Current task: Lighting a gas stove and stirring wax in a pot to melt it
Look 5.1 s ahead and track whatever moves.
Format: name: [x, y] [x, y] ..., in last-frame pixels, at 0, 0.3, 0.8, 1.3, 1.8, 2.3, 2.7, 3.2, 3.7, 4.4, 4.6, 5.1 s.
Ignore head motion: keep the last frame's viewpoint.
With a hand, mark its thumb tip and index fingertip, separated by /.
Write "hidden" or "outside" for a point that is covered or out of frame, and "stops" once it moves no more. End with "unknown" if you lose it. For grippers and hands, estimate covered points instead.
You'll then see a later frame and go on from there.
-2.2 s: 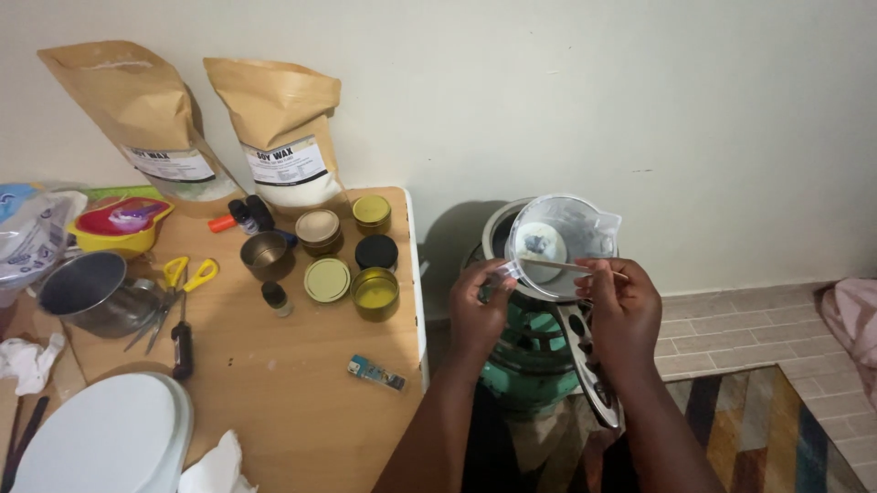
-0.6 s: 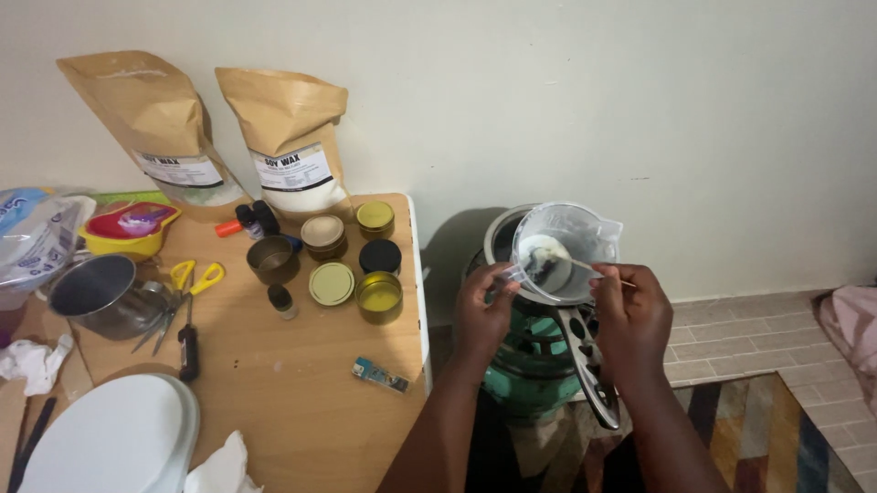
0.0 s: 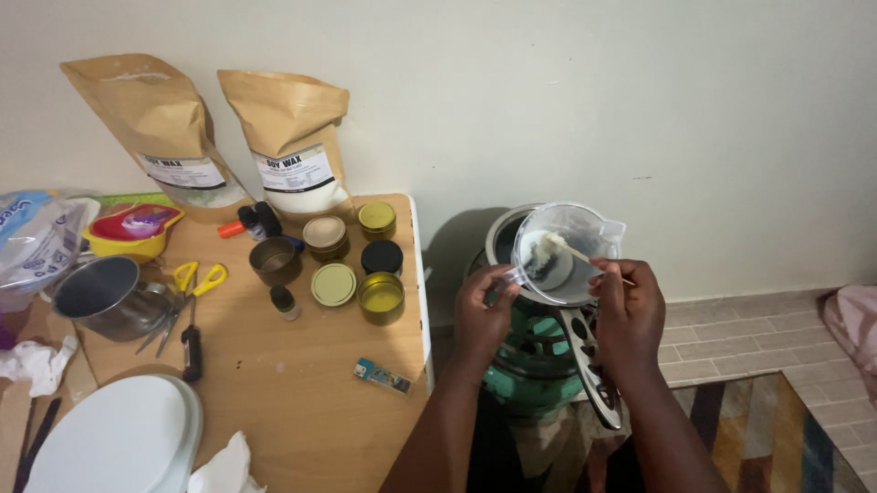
wooden stirring stick: [589, 260] [583, 268] [577, 252] [561, 264] [559, 269] [562, 260] [553, 270] [555, 275] [562, 277] [545, 264] [553, 260] [588, 258]
right hand: [617, 265]/[601, 269] [611, 270]/[595, 275] [602, 259]/[587, 261] [579, 273]/[569, 277] [582, 280]/[572, 285] [581, 266]/[569, 266] [572, 274]/[560, 279] [581, 278]/[569, 285] [585, 277]/[572, 275] [550, 281]/[537, 268] [564, 274]/[550, 259] [603, 262]/[588, 252]

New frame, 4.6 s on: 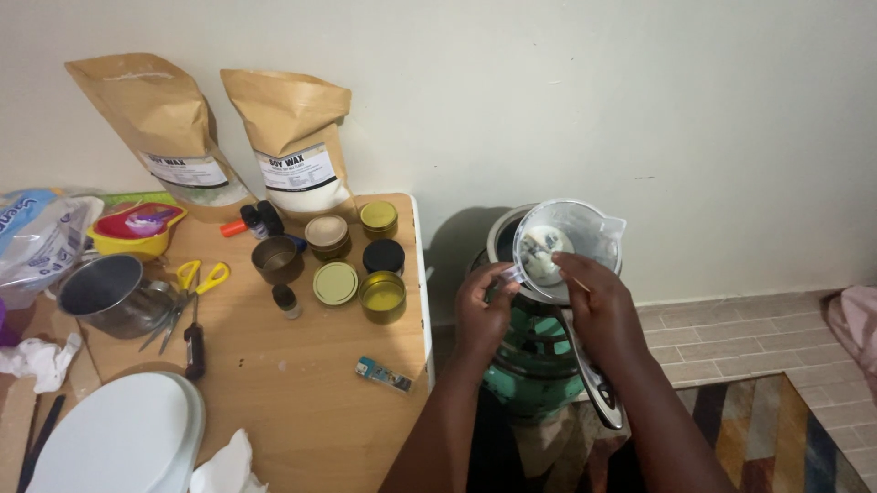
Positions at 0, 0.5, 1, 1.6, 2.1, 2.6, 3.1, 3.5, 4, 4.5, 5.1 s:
wooden stirring stick: [554, 260] [589, 258] [582, 256] [580, 275] [581, 276] [579, 260] [583, 276] [578, 273] [569, 258] [577, 252] [552, 252]
right hand: [565, 274]/[550, 259] [603, 263]/[589, 253] [594, 263]/[581, 260] [610, 264]/[586, 267] [614, 272]/[593, 267] [604, 266]/[590, 258] [604, 286]/[604, 278] [585, 286]/[592, 269] [583, 252]/[572, 254] [598, 248]/[586, 256] [574, 257]/[564, 253]

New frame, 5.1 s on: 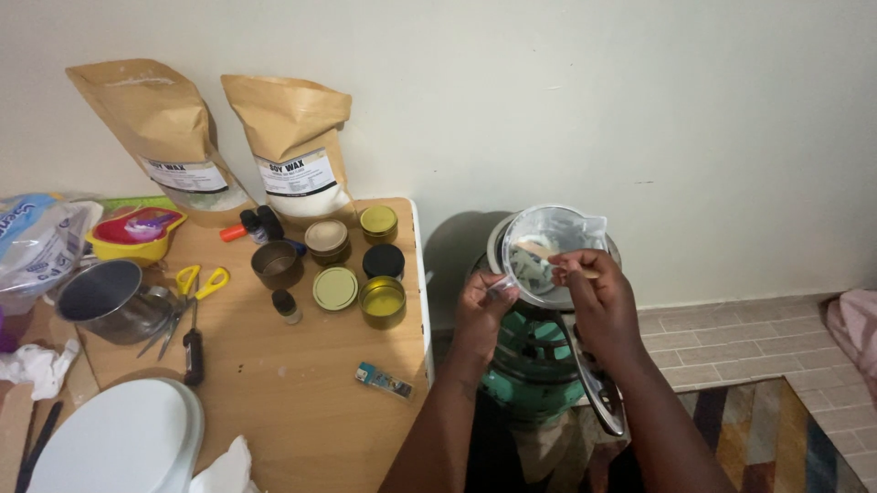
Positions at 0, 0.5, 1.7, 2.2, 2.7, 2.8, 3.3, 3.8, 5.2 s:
clear plastic measuring jug: [552, 255] [553, 255] [554, 253] [558, 255] [560, 258] [560, 258] [559, 257] [543, 247] [535, 244]
wooden stirring stick: [552, 257] [545, 275] [532, 264] [545, 260] [563, 257] [564, 255] [578, 261] [589, 257] hidden
left hand: [518, 288]/[507, 279] [518, 287]/[505, 279] [519, 287]/[505, 281] [521, 290]/[507, 283] [523, 289]/[509, 282] [524, 288]/[510, 282] [524, 283]/[512, 278] [512, 273]/[501, 266] [492, 265]/[483, 261]
right hand: [575, 262]/[565, 259] [562, 285]/[555, 261] [529, 288]/[544, 294] [542, 280]/[558, 285] [567, 267]/[582, 274] [570, 265]/[586, 273] [585, 262]/[603, 270] [597, 259]/[600, 259] [590, 354]/[566, 351]

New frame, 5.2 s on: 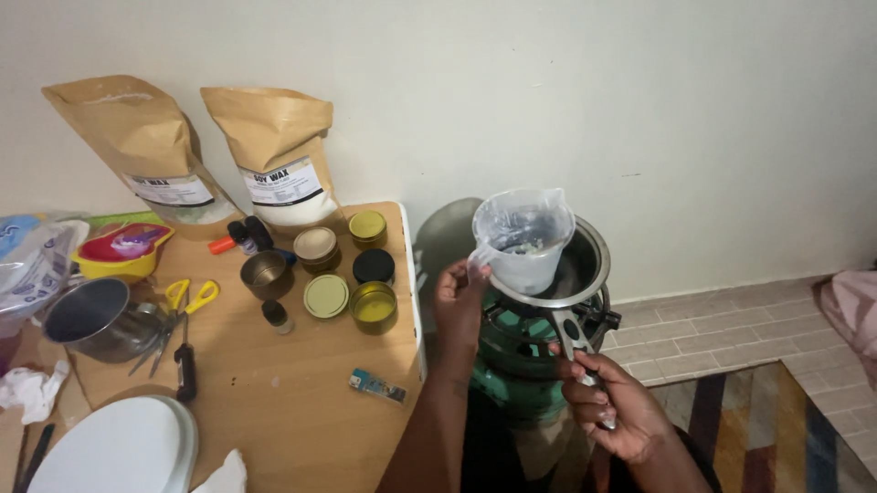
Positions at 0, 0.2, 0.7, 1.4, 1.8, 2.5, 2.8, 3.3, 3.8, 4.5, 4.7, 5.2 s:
clear plastic measuring jug: [523, 242] [532, 246] [534, 242] [541, 246] [557, 253] [551, 255] [551, 256] [552, 257] [555, 258] [549, 251] [541, 246] [526, 240]
wooden stirring stick: hidden [548, 256] [543, 250] [553, 258] [557, 294] [546, 298] [545, 300] [546, 300] [547, 301] [552, 288] [548, 264] [534, 246]
left hand: [481, 266]/[473, 262] [481, 269]/[474, 261] [496, 275]/[479, 271] [496, 273]/[482, 261] [501, 278]/[486, 261] [491, 282]/[475, 265] [492, 283]/[475, 268] [485, 283]/[476, 273] [486, 284]/[477, 274] [494, 279]/[476, 259] stops

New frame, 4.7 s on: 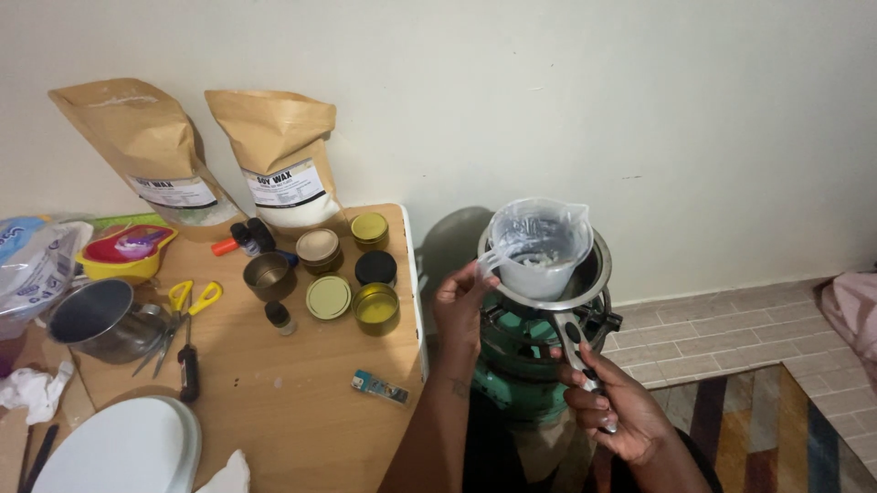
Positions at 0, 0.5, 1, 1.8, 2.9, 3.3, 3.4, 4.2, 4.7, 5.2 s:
wooden stirring stick: [547, 266] [533, 248] [533, 246] [549, 246] [548, 266] [546, 262] [544, 261] [543, 258] [552, 263] [542, 257]
left hand: [495, 281]/[480, 265] [498, 282]/[477, 271] [499, 283]/[478, 272] [504, 285]/[483, 282] [503, 286]/[484, 282] [504, 285]/[483, 283] [504, 286]/[483, 282] [504, 286]/[483, 283] [506, 286]/[485, 283] [499, 283]/[478, 279]

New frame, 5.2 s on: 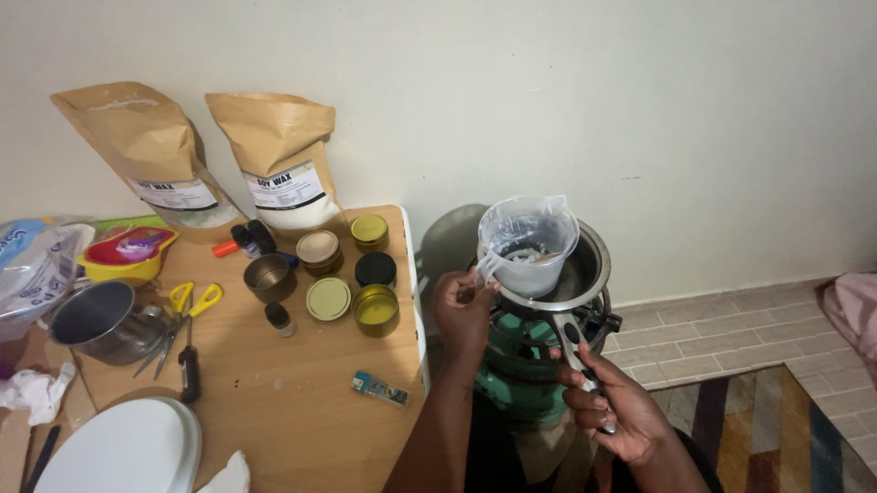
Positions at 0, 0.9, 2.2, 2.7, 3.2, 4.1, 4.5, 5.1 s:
clear plastic measuring jug: [528, 245] [538, 252] [538, 250] [541, 251] [550, 254] [536, 244] [534, 247] [544, 252]
wooden stirring stick: [540, 257] [542, 265] [545, 269] [550, 267] [553, 280] [540, 260] [543, 254] [544, 264]

